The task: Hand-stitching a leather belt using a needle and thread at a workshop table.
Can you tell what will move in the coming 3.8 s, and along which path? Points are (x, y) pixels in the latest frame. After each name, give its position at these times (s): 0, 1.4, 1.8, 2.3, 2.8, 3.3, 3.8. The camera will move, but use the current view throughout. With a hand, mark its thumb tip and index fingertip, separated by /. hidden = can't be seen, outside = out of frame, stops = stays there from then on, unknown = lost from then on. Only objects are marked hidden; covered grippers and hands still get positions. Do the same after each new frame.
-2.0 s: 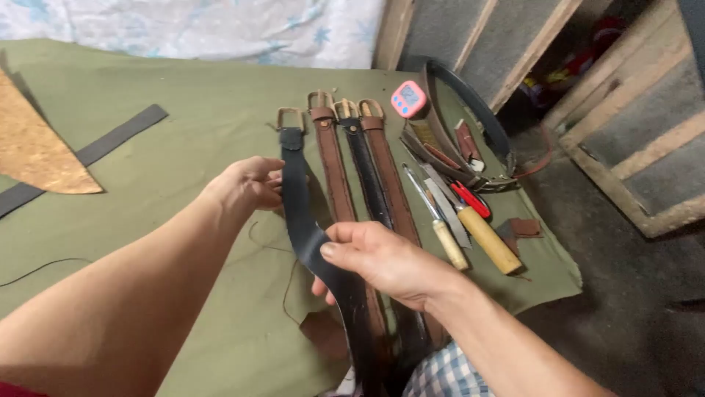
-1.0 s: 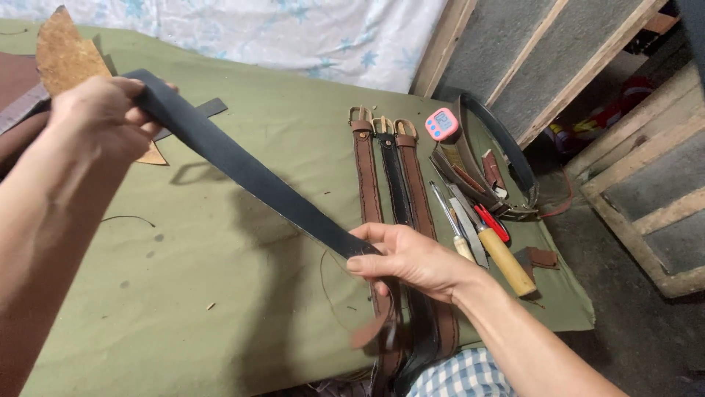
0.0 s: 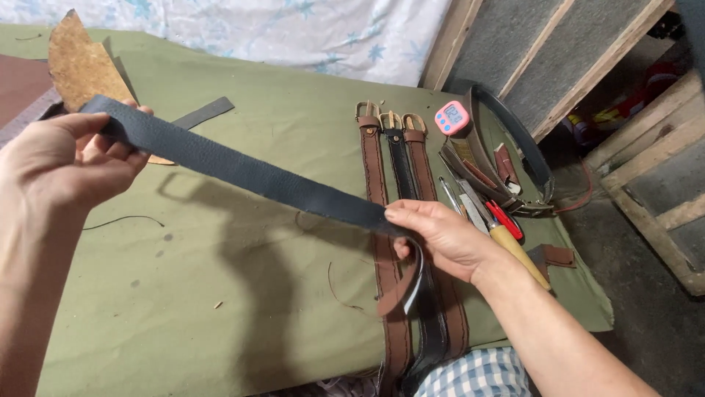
black leather belt with brass buckle: (233, 168) (212, 191) (222, 187) (215, 214) (221, 244) (234, 240) (237, 242)
left hand: (109, 122)/(108, 111) (51, 159)/(48, 156) (80, 154)/(84, 135) (85, 180)/(64, 163) (129, 240)/(125, 235) (142, 249)/(125, 240) (195, 258)/(173, 234)
right hand: (386, 215)/(385, 221) (395, 226)/(391, 220) (381, 236)/(379, 220) (363, 243)/(356, 238) (360, 244)/(355, 242) (381, 239)/(374, 238) (378, 245)/(381, 240)

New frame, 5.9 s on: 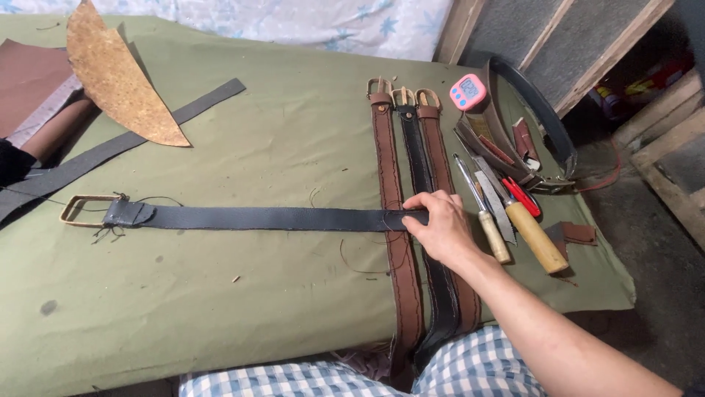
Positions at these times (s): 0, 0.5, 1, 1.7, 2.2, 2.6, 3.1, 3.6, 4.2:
thin dark sewing thread: (342, 253) (342, 253) (342, 253) (342, 253) (385, 206) (389, 202) (395, 182) (405, 161) (444, 182)
right hand: (409, 223)/(408, 211) (408, 228)/(406, 214) (408, 221)/(408, 213) (412, 216)/(407, 203) (390, 202)/(385, 202) (391, 197)/(398, 200) (402, 153)/(413, 167) (419, 107)/(426, 124) (513, 157)/(511, 156)

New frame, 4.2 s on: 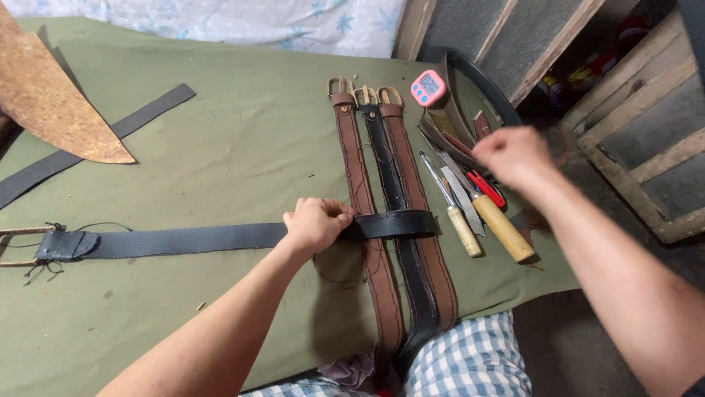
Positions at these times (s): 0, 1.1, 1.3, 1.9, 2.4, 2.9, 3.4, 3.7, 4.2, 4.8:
stitching awl with pale wooden handle: (459, 223) (440, 247) (408, 260) (398, 269) (396, 271) (394, 269) (392, 270) (389, 274) (391, 274) (393, 279)
thin dark sewing thread: (413, 182) (362, 181) stops
right hand: (478, 154)/(476, 152) (413, 208)/(412, 191) (384, 237)/(388, 218) (374, 240)/(379, 219) (369, 240)/(374, 219) (369, 239)/(374, 218) (368, 238)/(373, 216) stops

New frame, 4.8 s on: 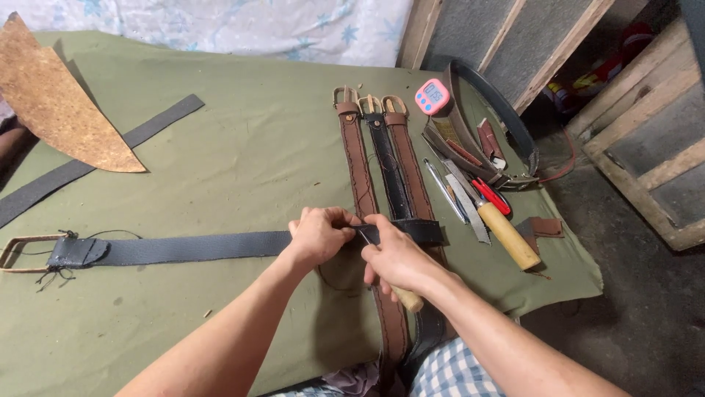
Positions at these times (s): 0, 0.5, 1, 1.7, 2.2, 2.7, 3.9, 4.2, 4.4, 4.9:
stitching awl with pale wooden handle: (397, 289) (397, 290) (399, 288) (405, 282) (399, 271) (392, 289) (383, 285) (379, 276) (383, 280) (390, 289)
right hand: (370, 249)/(372, 225) (373, 250)/(372, 230) (373, 250)/(372, 230) (373, 249)/(371, 231) (377, 240)/(381, 220) (366, 261)/(381, 237) (366, 254)/(379, 230) (364, 251)/(378, 228) (365, 253)/(379, 226) (365, 257)/(370, 237)

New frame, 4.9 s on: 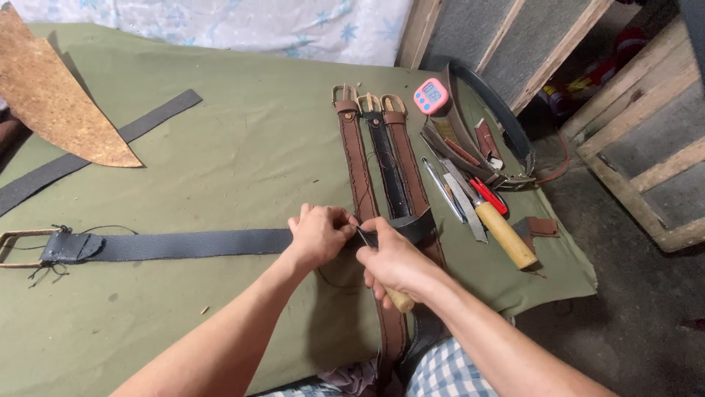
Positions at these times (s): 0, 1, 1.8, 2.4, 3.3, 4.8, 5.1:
stitching awl with pale wooden handle: (390, 287) (377, 279) (374, 259) (373, 262) (367, 259) (370, 250) (373, 254)
left hand: (354, 230)/(352, 229) (352, 229)/(349, 229) (353, 223)/(350, 228) (358, 216)/(356, 219) (368, 195)/(359, 194) (351, 226)/(352, 218) (352, 222)/(353, 219)
right hand: (366, 254)/(370, 235) (365, 256)/(359, 238) (363, 247)/(365, 224) (363, 254)/(380, 212) (356, 255)/(381, 208) (365, 238)/(372, 210) (360, 246)/(373, 209)

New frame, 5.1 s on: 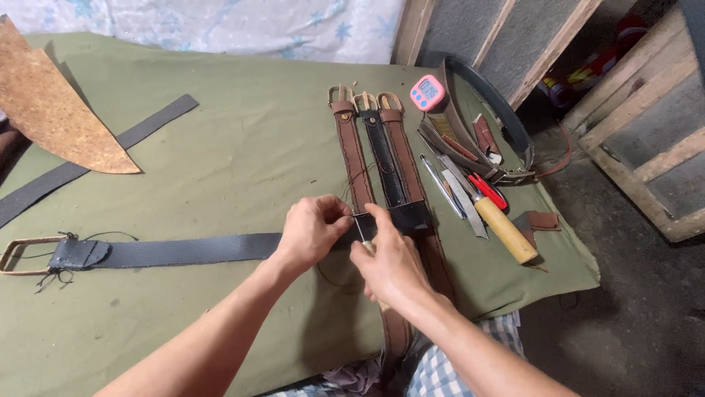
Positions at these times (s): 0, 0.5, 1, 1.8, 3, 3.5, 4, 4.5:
black leather belt with brass buckle: (224, 248) (220, 247) (214, 248) (224, 247) (213, 249) (211, 247) (196, 250) (222, 248)
stitching awl with pale wooden handle: (369, 251) (369, 251) (370, 251) (369, 254) (369, 252) (370, 253) (374, 251) (377, 281)
left hand: (349, 221)/(350, 217) (341, 211)/(341, 214) (342, 206)/(338, 208) (348, 225)/(347, 218) (340, 208)/(337, 209) (345, 209)/(340, 208) (342, 201)/(339, 203) (345, 219)/(341, 218)
right hand: (355, 243)/(368, 206) (358, 246)/(368, 208) (360, 245)/(370, 211) (357, 242)/(365, 207) (361, 246)/(363, 216) (364, 246)/(357, 224) (367, 240)/(360, 219) (363, 238)/(370, 217)

